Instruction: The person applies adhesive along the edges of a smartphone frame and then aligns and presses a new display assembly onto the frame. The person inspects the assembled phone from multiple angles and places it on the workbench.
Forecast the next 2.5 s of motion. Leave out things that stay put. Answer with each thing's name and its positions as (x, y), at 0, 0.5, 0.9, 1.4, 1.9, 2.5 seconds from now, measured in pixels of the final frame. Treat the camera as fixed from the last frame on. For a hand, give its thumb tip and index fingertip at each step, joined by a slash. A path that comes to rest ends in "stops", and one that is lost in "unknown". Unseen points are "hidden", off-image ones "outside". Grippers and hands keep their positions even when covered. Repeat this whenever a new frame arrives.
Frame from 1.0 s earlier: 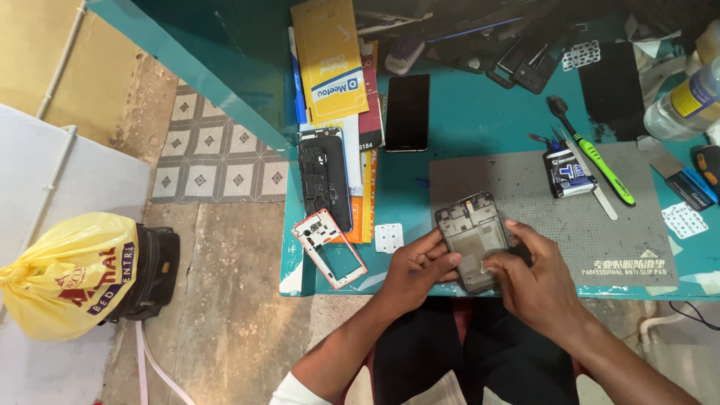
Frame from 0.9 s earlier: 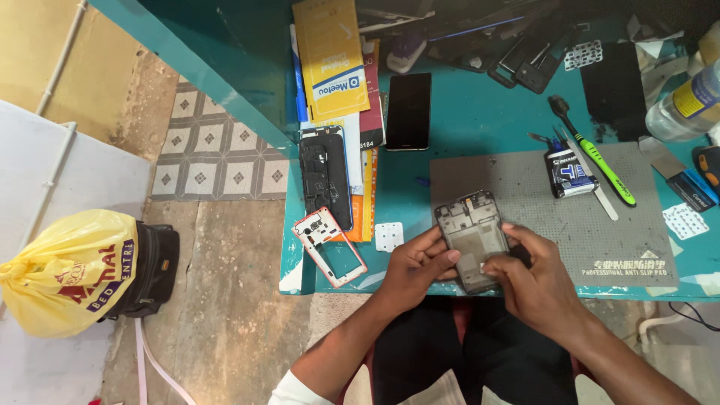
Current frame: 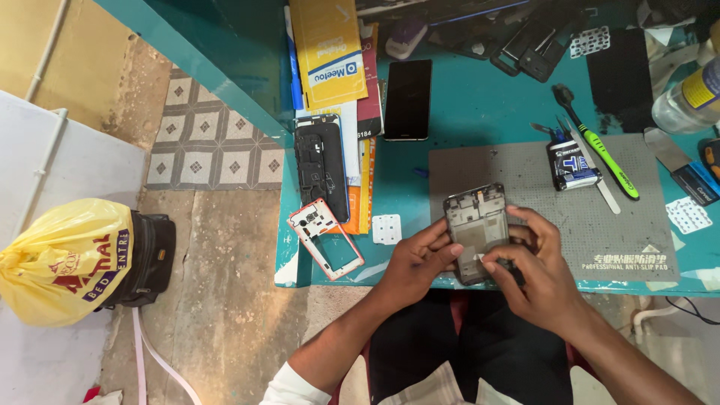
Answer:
gray smartphone frame: (479, 232) (475, 233) (477, 237) (479, 240) (482, 245) (455, 222)
left hand: (456, 250)/(459, 213) (471, 266)/(466, 240) (470, 262)/(465, 247) (469, 268)/(461, 252) (471, 270)/(463, 257) (447, 245)/(447, 220)
right hand: (486, 266)/(490, 260) (481, 255)/(486, 246) (477, 260)/(484, 248) (478, 262)/(481, 249) (478, 260)/(494, 245) (489, 263)/(492, 223)

